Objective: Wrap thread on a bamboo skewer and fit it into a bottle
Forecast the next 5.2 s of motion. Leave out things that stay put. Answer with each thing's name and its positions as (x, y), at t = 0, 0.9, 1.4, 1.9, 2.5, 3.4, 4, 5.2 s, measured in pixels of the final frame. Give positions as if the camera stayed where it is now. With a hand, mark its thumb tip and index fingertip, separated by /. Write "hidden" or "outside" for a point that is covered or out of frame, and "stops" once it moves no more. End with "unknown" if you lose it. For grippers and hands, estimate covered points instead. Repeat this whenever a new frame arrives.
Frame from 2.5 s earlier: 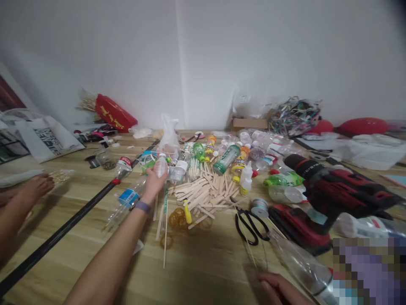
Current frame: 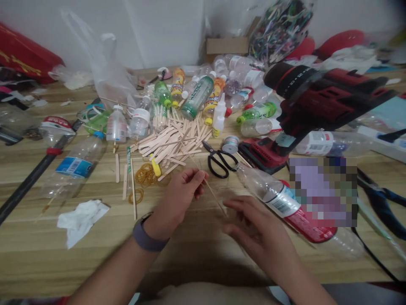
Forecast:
long bamboo skewer: (225, 213) (220, 221) (222, 222) (220, 219) (219, 224) (212, 212) (211, 209) (203, 217)
thin pale thread: (223, 193) (204, 198) (206, 200) (209, 206) (211, 213) (204, 201) stops
left hand: (207, 173)/(207, 180) (205, 183)/(207, 190) (207, 190)/(204, 196) (206, 204)/(207, 213) (210, 210)/(213, 218) (201, 201)/(202, 210) (202, 194)/(203, 203) (198, 204)/(198, 203)
right hand: (228, 215)/(223, 207) (207, 202)/(202, 211) (208, 203)/(207, 220) (210, 205)/(207, 204) (212, 212)/(212, 208) (208, 197)/(210, 208) (210, 197)/(212, 210) (207, 204)/(205, 212)

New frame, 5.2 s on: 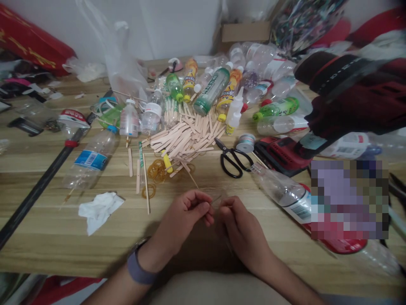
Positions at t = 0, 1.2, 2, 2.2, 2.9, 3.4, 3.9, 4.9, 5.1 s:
long bamboo skewer: (214, 215) (219, 223) (223, 220) (225, 222) (227, 221) (225, 224) (227, 223) (226, 230) (226, 231)
thin pale thread: (217, 200) (222, 204) (219, 205) (218, 209) (218, 212) (229, 220) (218, 211) (225, 221) (224, 223)
left hand: (212, 204)/(212, 202) (216, 207)/(210, 203) (215, 209)/(212, 203) (216, 209)/(212, 200) (214, 215)/(219, 222) (228, 220)/(230, 232) (214, 212)/(218, 211) (221, 224)/(228, 223) (221, 224)/(224, 228)
right hand: (221, 205)/(219, 212) (235, 196)/(228, 197) (218, 214)/(220, 226) (219, 212)/(218, 224) (221, 211)/(220, 221) (221, 217)/(218, 223) (223, 215)/(220, 225) (224, 225)/(218, 232) (223, 226)/(221, 238)

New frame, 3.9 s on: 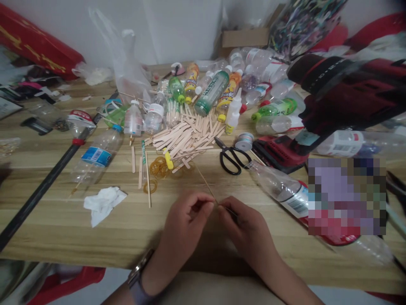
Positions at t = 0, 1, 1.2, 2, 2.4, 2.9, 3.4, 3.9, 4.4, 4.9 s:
long bamboo skewer: (224, 214) (224, 222) (224, 223) (222, 224) (222, 225) (224, 219) (226, 210) (224, 210) stops
thin pale thread: (216, 203) (223, 214) (222, 216) (221, 216) (220, 214) (226, 208) (225, 192) (223, 194) (222, 197) (221, 199)
left hand: (212, 203)/(215, 203) (219, 216)/(226, 215) (219, 216)/(222, 221) (219, 209)/(219, 217) (218, 208)/(218, 217) (222, 206)/(223, 215) (223, 188)/(224, 196) (222, 191)/(223, 198) (217, 194)/(221, 198) (215, 195)/(220, 200)
right hand: (221, 207)/(217, 217) (222, 218)/(216, 225) (221, 219)/(219, 231) (225, 220)/(219, 227) (222, 214)/(218, 221) (229, 212)/(227, 218) (231, 198)/(227, 203) (226, 203)/(226, 210) (225, 206)/(226, 211) (223, 205)/(227, 212)

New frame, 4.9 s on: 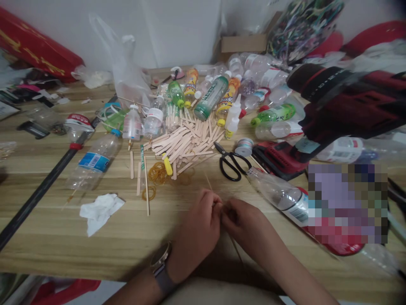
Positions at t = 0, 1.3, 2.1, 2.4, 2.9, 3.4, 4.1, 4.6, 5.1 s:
thin pale thread: (221, 207) (217, 198) (216, 186) (214, 184) (214, 181) (214, 179) (217, 197) (216, 192) (216, 191)
left hand: (215, 202)/(220, 207) (211, 196)/(214, 201) (210, 190)/(211, 198) (207, 186)/(210, 193) (213, 181)/(213, 189) (216, 190)/(216, 197) (216, 187)/(215, 189) stops
right hand: (223, 212)/(227, 220) (224, 200)/(220, 207) (223, 182)/(215, 180) (225, 180)/(217, 179) (224, 179)/(213, 178) (218, 172)/(209, 170) (224, 203)/(219, 206) (212, 192)/(213, 201) (213, 191)/(214, 195)

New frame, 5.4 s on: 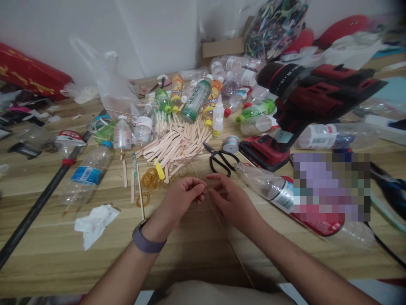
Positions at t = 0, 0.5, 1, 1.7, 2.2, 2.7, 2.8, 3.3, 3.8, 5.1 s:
long bamboo skewer: (220, 220) (221, 220) (217, 222) (228, 223) (227, 223) (225, 227) (225, 227) (226, 228) (226, 229) (232, 222)
thin pale thread: (207, 187) (207, 193) (207, 181) (202, 187) (201, 187) (201, 187) (200, 187) (201, 190) (199, 191) (198, 186)
left hand: (207, 186)/(206, 188) (206, 191)/(204, 191) (201, 190)/(212, 192) (198, 186)/(205, 183) (193, 185)/(201, 187) (196, 187)/(200, 188) (196, 187)/(199, 188) (200, 189)/(198, 192) (193, 191)/(193, 196) (185, 188)/(191, 189)
right hand: (210, 190)/(205, 182) (212, 198)/(205, 200) (212, 177)/(206, 180) (201, 188)/(203, 192) (206, 186)/(201, 187) (203, 188)/(201, 192) (203, 189)/(201, 192) (204, 190)/(203, 193) (205, 190)/(202, 192) (208, 182)/(212, 187)

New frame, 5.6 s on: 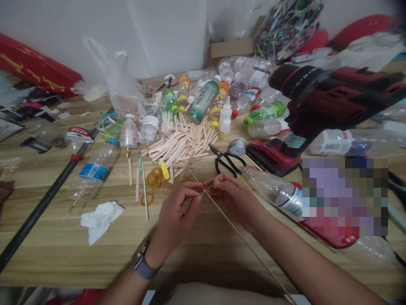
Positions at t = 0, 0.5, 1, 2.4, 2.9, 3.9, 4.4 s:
long bamboo skewer: (235, 227) (221, 223) (230, 226) (226, 225) (228, 228) (227, 223) (232, 227)
thin pale thread: (207, 189) (206, 195) (205, 197) (208, 203) (207, 201) (209, 200) (212, 202)
left hand: (196, 197)/(199, 200) (197, 199)/(200, 201) (196, 204)/(199, 209) (204, 206)/(211, 206) (203, 206)/(209, 207) (201, 205)/(207, 210) (203, 204)/(207, 211)
right hand: (214, 184)/(218, 189) (214, 185)/(217, 191) (213, 184)/(217, 190) (207, 193)/(210, 196) (211, 199)/(208, 208) (212, 200)/(212, 207) (219, 200)/(221, 208)

